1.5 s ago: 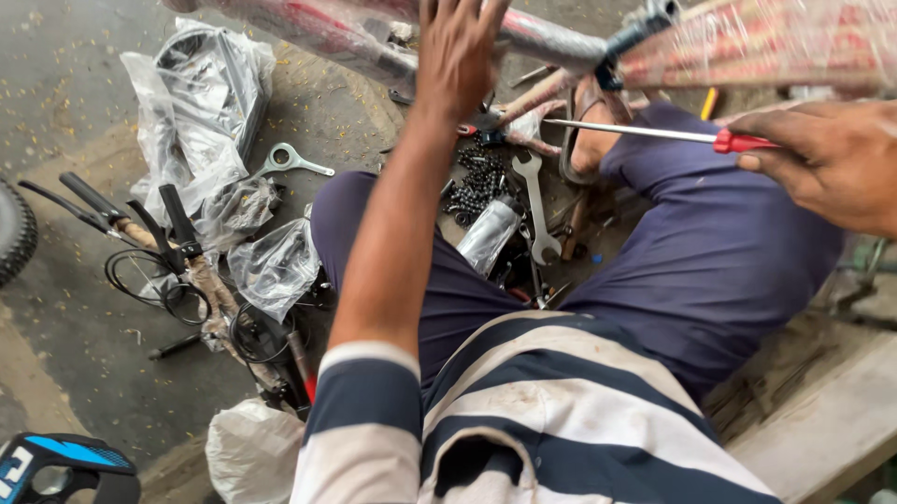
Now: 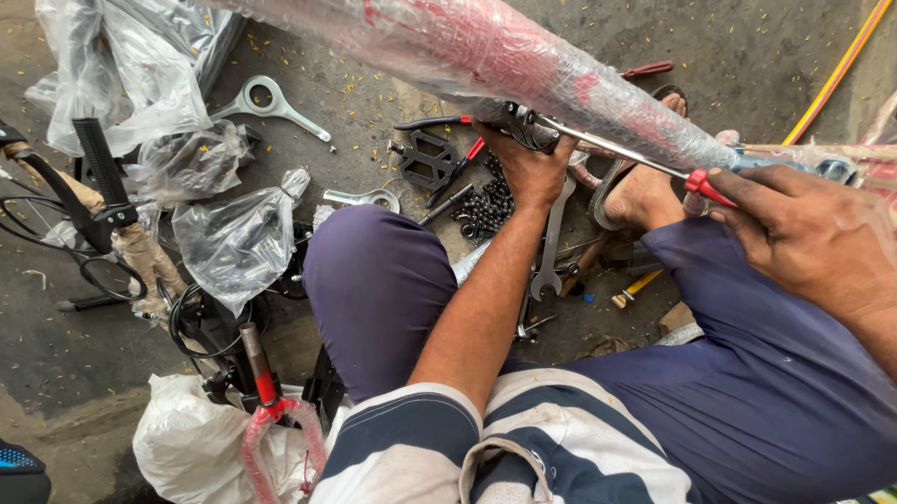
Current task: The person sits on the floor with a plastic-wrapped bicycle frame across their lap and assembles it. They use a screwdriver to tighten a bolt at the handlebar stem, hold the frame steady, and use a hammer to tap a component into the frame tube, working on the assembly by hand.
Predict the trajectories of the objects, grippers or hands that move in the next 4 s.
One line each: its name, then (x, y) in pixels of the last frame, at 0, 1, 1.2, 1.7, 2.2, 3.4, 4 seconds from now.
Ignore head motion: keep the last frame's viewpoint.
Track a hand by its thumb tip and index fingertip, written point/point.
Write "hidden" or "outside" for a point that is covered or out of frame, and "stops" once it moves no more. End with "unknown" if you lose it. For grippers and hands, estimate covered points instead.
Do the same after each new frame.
red-handled long screwdriver: (673, 172) (653, 187) (670, 173) (629, 216) (627, 213) (672, 175) (669, 175)
plastic-wrapped red bicycle frame: (575, 87) (558, 87) (554, 83) (540, 86) (541, 84) (552, 84) (549, 94)
left hand: (582, 130)/(474, 114) (571, 130)/(472, 117) (573, 131)/(473, 118) (563, 144)/(469, 116) (565, 142)/(467, 118) (571, 130)/(469, 115) (561, 124)/(474, 119)
right hand: (718, 216)/(713, 179) (686, 213)/(696, 214) (710, 215)/(709, 176) (660, 249)/(646, 237) (657, 251)/(651, 223) (718, 211)/(715, 174) (716, 217)/(705, 185)

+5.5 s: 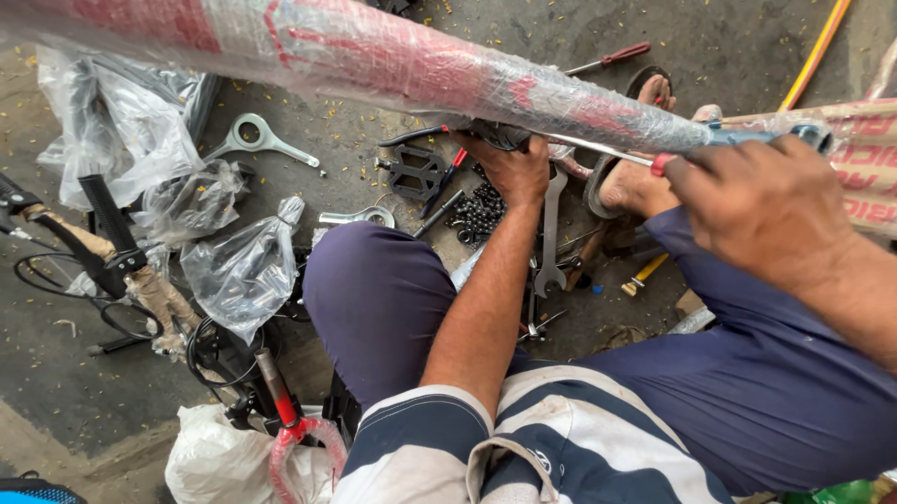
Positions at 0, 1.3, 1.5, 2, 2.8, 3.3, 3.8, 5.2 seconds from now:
red-handled long screwdriver: (642, 161) (644, 160) (647, 161) (648, 160) (784, 199) (687, 108) (673, 107) (682, 106)
plastic-wrapped red bicycle frame: (512, 90) (506, 92) (501, 82) (498, 78) (517, 103) (507, 104) (511, 107) (516, 99)
left hand: (540, 122)/(452, 127) (547, 122)/(450, 123) (541, 150)/(445, 123) (330, 120)/(361, 63) (360, 95)/(334, 103) (355, 105)/(332, 102) (364, 101)/(335, 92) (360, 108)/(344, 94)
right hand: (673, 184)/(687, 161) (701, 187)/(694, 173) (702, 196)/(693, 180) (697, 193)/(695, 176) (755, 212)/(737, 172) (753, 132)/(723, 92) (733, 122)/(696, 89) (746, 128)/(726, 82)

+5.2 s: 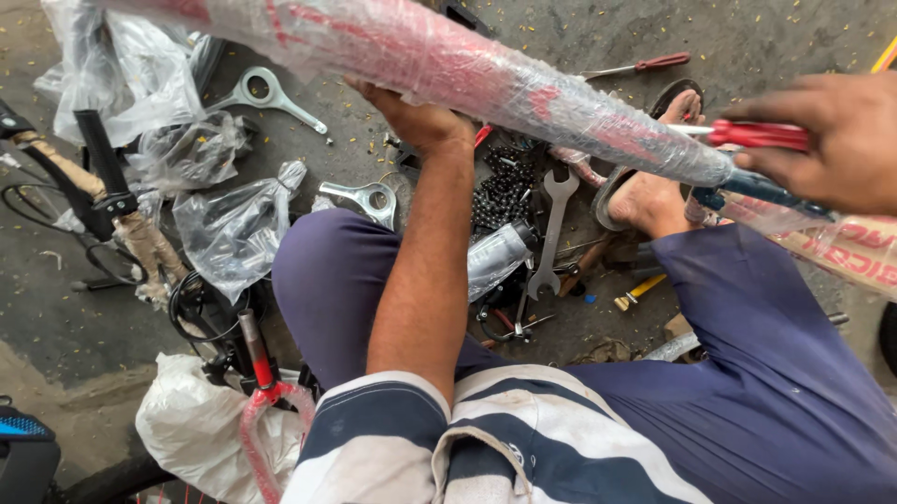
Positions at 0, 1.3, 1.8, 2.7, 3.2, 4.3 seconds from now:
red-handled long screwdriver: (698, 130) (660, 187) stops
plastic-wrapped red bicycle frame: (530, 95) (544, 91) (543, 92) (536, 97) (541, 89) (557, 85)
right hand: (758, 164)/(748, 113) (708, 223)/(681, 192) (712, 221)/(690, 191) (692, 208)/(694, 177) (692, 229)/(722, 209) (707, 211)/(702, 198)

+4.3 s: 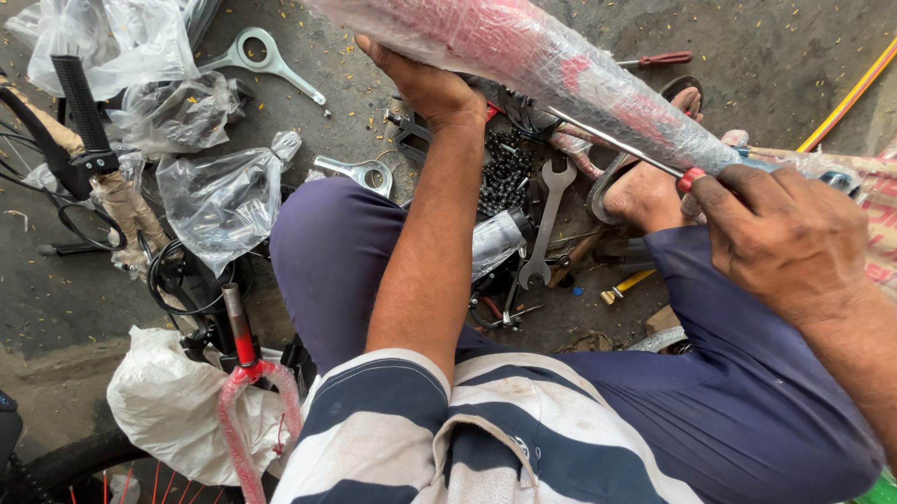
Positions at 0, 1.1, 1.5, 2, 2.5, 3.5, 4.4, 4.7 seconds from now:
plastic-wrapped red bicycle frame: (563, 67) (563, 70) (585, 46) (586, 65) (586, 33) (587, 53) (573, 62) (568, 61)
left hand: (369, 49)/(364, 32) (368, 49)/(360, 28) (376, 38)/(394, 2) (382, 47)/(387, 22) (379, 39)/outside (376, 51)/(401, 11) (379, 53)/(376, 35) (377, 52)/(376, 36)
right hand: (708, 196)/(705, 183) (705, 203)/(702, 181) (698, 201)/(725, 159) (703, 195)/(706, 179) (711, 222)/(720, 181) (713, 212)/(698, 193) (700, 198)/(696, 161) (710, 222)/(700, 189)

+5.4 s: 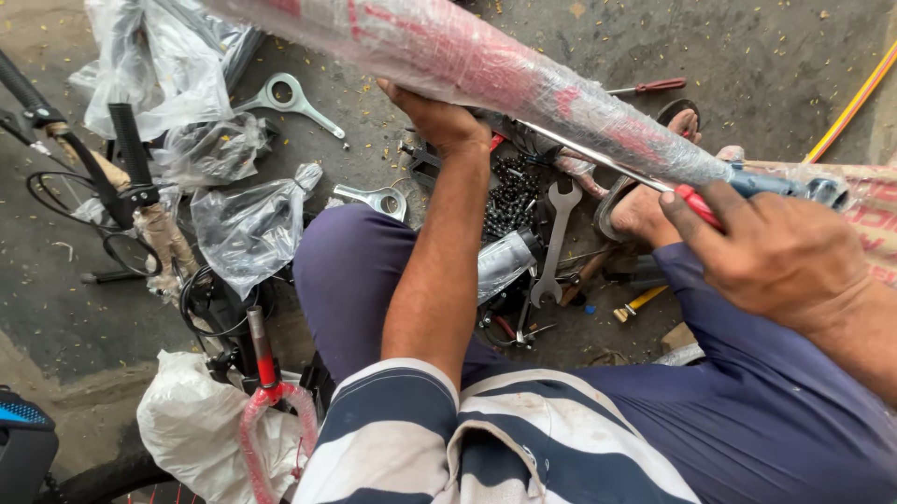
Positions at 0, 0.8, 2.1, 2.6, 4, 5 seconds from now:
red-handled long screwdriver: (648, 179) (667, 187) (664, 187) (665, 188) (640, 185) (578, 251)
plastic-wrapped red bicycle frame: (558, 101) (553, 91) (563, 108) (566, 109) (608, 131) (609, 113)
plastic-wrapped silver water bottle with black cap: (503, 262) (503, 262) (503, 262) (503, 262) (503, 262) (525, 247)
left hand: (388, 81)/(386, 64) (383, 90)/(380, 73) (391, 88)/(379, 75) (391, 92)/(384, 78) (387, 86)/(404, 64) (514, 214)/(498, 165)
right hand: (698, 229)/(682, 193) (703, 217)/(689, 197) (702, 216)/(690, 191) (710, 217)/(691, 191) (678, 231)/(705, 203) (549, 307)/(564, 273)

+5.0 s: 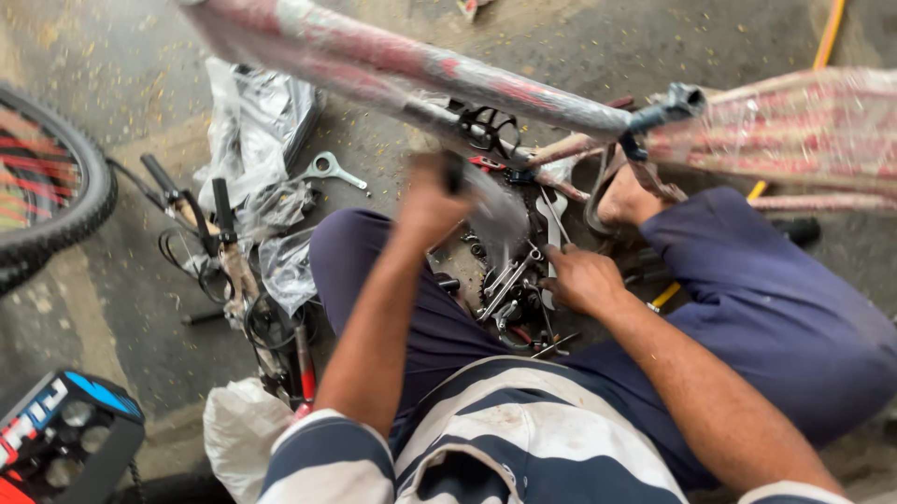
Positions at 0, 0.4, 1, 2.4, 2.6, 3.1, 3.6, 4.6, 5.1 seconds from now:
red-handled long screwdriver: (563, 235) (574, 247) (576, 252) (576, 252) (576, 252) (576, 252) (576, 252) (576, 252) (583, 241)
plastic-wrapped red bicycle frame: (526, 95) (526, 95) (526, 95) (534, 100) (541, 97) (538, 103) (539, 102) (499, 114) (557, 112)
plastic-wrapped silver water bottle with black cap: (486, 206) (451, 125) (458, 125) (472, 127) (469, 126) (481, 128) (489, 130) (457, 156) (457, 156)
left hand: (475, 185)/(454, 149) (443, 133)/(397, 100) (445, 109)/(413, 129) (457, 86)/(426, 113) (458, 110)/(414, 93) (458, 98)/(418, 116) (466, 121)/(421, 121) (213, 144)/(165, 118) (308, 219)/(265, 187)
right hand: (544, 285)/(551, 252) (539, 293)/(549, 267) (534, 307)/(535, 279) (596, 144)/(639, 91) (598, 145)/(637, 92) (592, 148)/(630, 100) (594, 149)/(646, 70) (596, 114)/(652, 19) (572, 237)/(592, 226)

